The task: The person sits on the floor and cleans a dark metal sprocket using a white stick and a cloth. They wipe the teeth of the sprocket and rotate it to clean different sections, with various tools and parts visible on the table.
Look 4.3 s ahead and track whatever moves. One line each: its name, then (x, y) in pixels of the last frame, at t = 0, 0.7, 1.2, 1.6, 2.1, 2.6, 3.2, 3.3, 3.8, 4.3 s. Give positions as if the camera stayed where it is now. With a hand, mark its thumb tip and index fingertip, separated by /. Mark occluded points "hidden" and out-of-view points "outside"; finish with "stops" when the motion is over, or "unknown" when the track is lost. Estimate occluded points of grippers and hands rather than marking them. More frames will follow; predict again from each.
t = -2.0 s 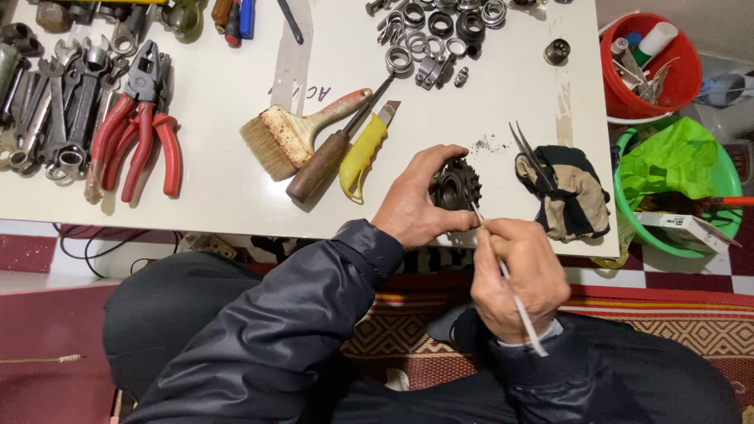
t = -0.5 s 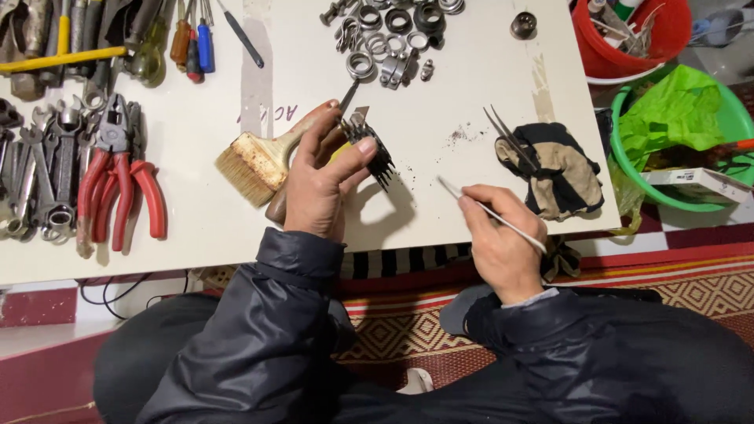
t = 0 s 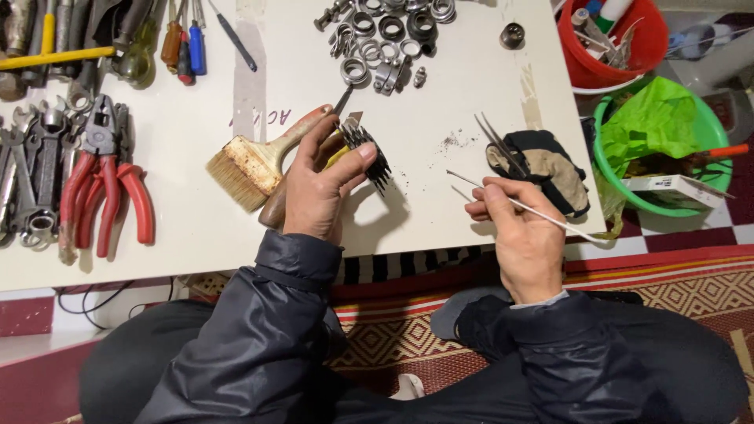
dark metal sprocket: (368, 157) (423, 150) (429, 145) (412, 135) (400, 135) (395, 127) (372, 100) (368, 95) (355, 96) (362, 96)
thin white stick: (524, 207) (536, 237) (650, 165) (589, 142) (546, 156) (570, 148) (491, 209) (435, 232) hidden hidden
black and beige cloth: (542, 171) (542, 171) (542, 171) (542, 171) (531, 175) (556, 152) (461, 195) (408, 217) (443, 146) (473, 177)
left hand: (381, 147)/(336, 116) (430, 123)/(394, 117) (435, 119)/(395, 115) (402, 107)/(394, 114) (388, 106)/(384, 114) (379, 99)/(379, 108) (339, 71)/(356, 70) (333, 67)/(343, 59) (321, 70)/(336, 65) (329, 69)/(348, 67)
right hand: (489, 186)/(486, 181) (471, 182)/(468, 171) (599, 132)/(573, 127) (588, 134)/(569, 128) (531, 186)/(554, 127) (582, 170)/(580, 127) (511, 206)/(482, 165) (460, 235)/(426, 193) (490, 156)/(460, 117) (489, 165)/(484, 137)

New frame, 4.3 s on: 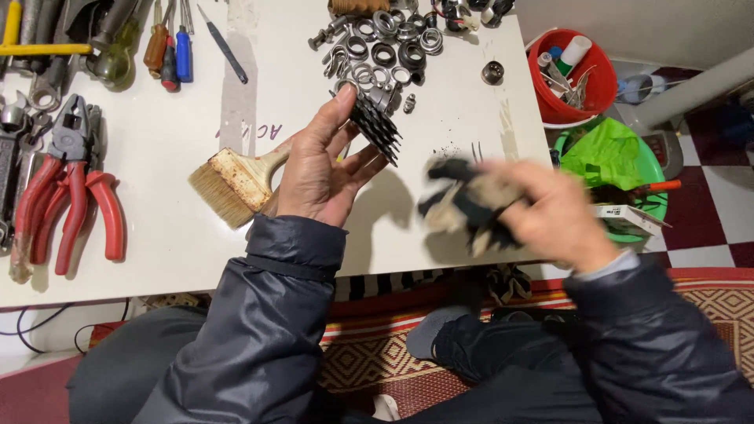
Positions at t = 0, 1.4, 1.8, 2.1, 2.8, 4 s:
dark metal sprocket: (373, 124) (466, 158) (469, 190) (445, 186) (421, 203) (439, 203)
thin white stick: hidden hidden (532, 185) (507, 194) (446, 217) hidden
black and beige cloth: (469, 205) (434, 213) (412, 196) (398, 191) (404, 192) (423, 186)
left hand: (349, 98)/(358, 94) (459, 133)/(417, 122) (399, 196)/(380, 178) (394, 185)/(385, 178) (418, 216)/(389, 171) (446, 233)/(415, 171)
right hand: (483, 195)/(477, 168) (478, 178)/(490, 156) (490, 181)/(495, 180) (459, 191)/(471, 176) (419, 225)/(433, 199) (475, 205)/(461, 199)

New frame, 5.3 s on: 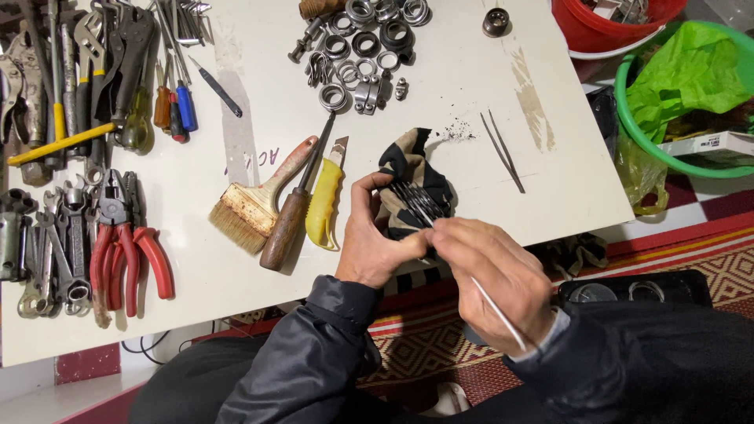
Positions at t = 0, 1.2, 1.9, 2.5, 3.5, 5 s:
thin white stick: (481, 289) (479, 286) (490, 295) (468, 292) (462, 279) (488, 277)
left hand: (426, 234)/(391, 180) (431, 233)/(396, 178) (432, 234)/(398, 179) (441, 244)/(399, 180) (437, 242)/(400, 182) (442, 246)/(404, 184)
right hand: (445, 247)/(435, 239) (444, 243)/(437, 236) (448, 260)/(446, 249) (437, 248)/(424, 248) (435, 239)/(422, 241) (451, 245)/(447, 235)

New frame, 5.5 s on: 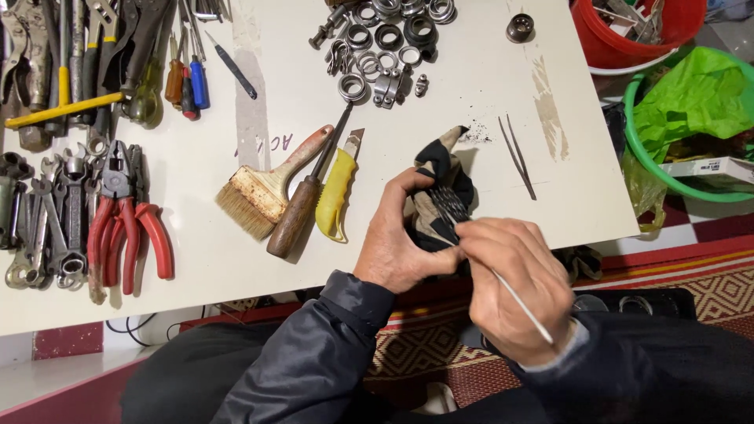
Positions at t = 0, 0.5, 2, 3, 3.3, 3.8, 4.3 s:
thin white stick: (498, 278) (492, 267) (541, 301) (525, 311) (522, 299) (512, 296) (505, 298)
left hand: (461, 249)/(432, 181) (457, 251)/(431, 185) (456, 240)/(423, 180) (456, 238)/(428, 177) stops
right hand: (467, 240)/(465, 243) (468, 232)/(459, 238) (498, 270)/(513, 268) (488, 273)/(497, 272) (485, 265)/(501, 268) (476, 263)/(493, 266) (475, 260)/(485, 264)

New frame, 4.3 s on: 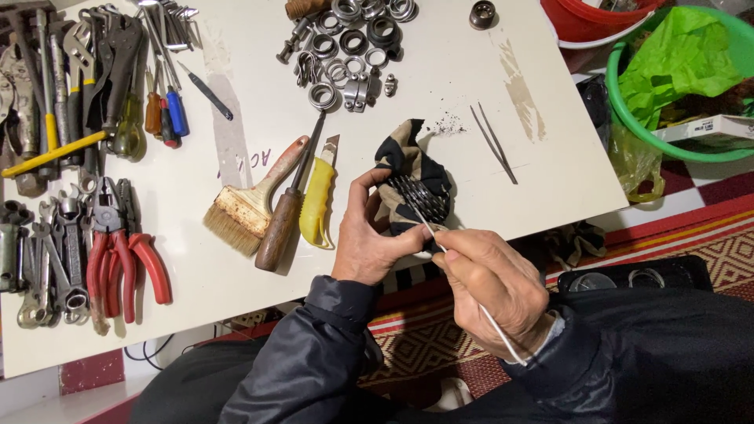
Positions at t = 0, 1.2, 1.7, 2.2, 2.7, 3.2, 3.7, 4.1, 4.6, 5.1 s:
thin white stick: (471, 291) (477, 292) (476, 286) (474, 280) (482, 290) (501, 273) (470, 288) (467, 284) (466, 289) (467, 290)
right hand: (440, 256)/(447, 259) (434, 249)/(442, 261) (439, 251)/(444, 264) (433, 246)/(438, 257) (438, 255)/(447, 264) (455, 247)/(471, 250) (435, 255)/(453, 259) (434, 249)/(449, 268) (438, 251)/(450, 270) (438, 257)/(449, 268)

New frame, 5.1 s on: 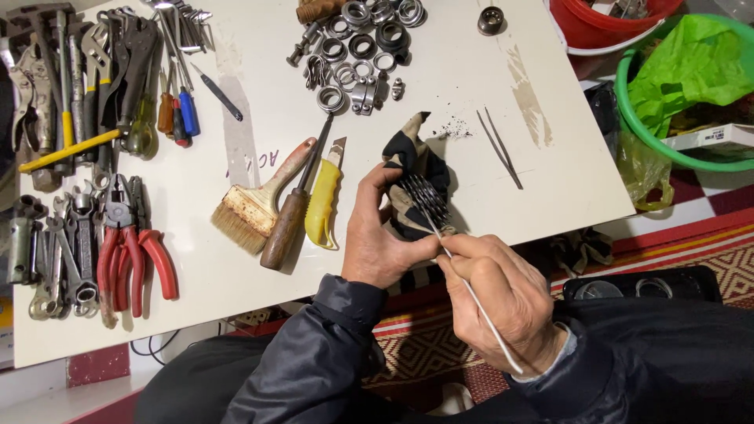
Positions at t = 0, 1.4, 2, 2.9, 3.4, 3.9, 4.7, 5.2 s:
dark metal sprocket: (424, 200) (433, 204) (431, 200) (436, 204) (433, 203) (436, 200) (450, 192) (504, 155)
thin white stick: (470, 290) (483, 304) (487, 293) (481, 291) (545, 298) hidden hidden (614, 182)
black and beige cloth: (416, 168) (431, 165) (431, 161) (433, 167) (427, 168) (425, 168) (416, 183) (328, 171)
left hand: (433, 235)/(401, 173) (442, 242)/(409, 164) (449, 235)/(408, 162) (444, 241)/(413, 164) (456, 236)/(406, 165) (447, 238)/(409, 164) (430, 216)/(386, 153) (344, 216)/(306, 156)
right hand: (441, 257)/(452, 267) (451, 260)/(468, 273) (457, 261)/(471, 266) (460, 253)/(462, 267) (504, 237)/(503, 215) (440, 224)/(456, 213) (458, 206)/(472, 194) (534, 157)/(540, 153)

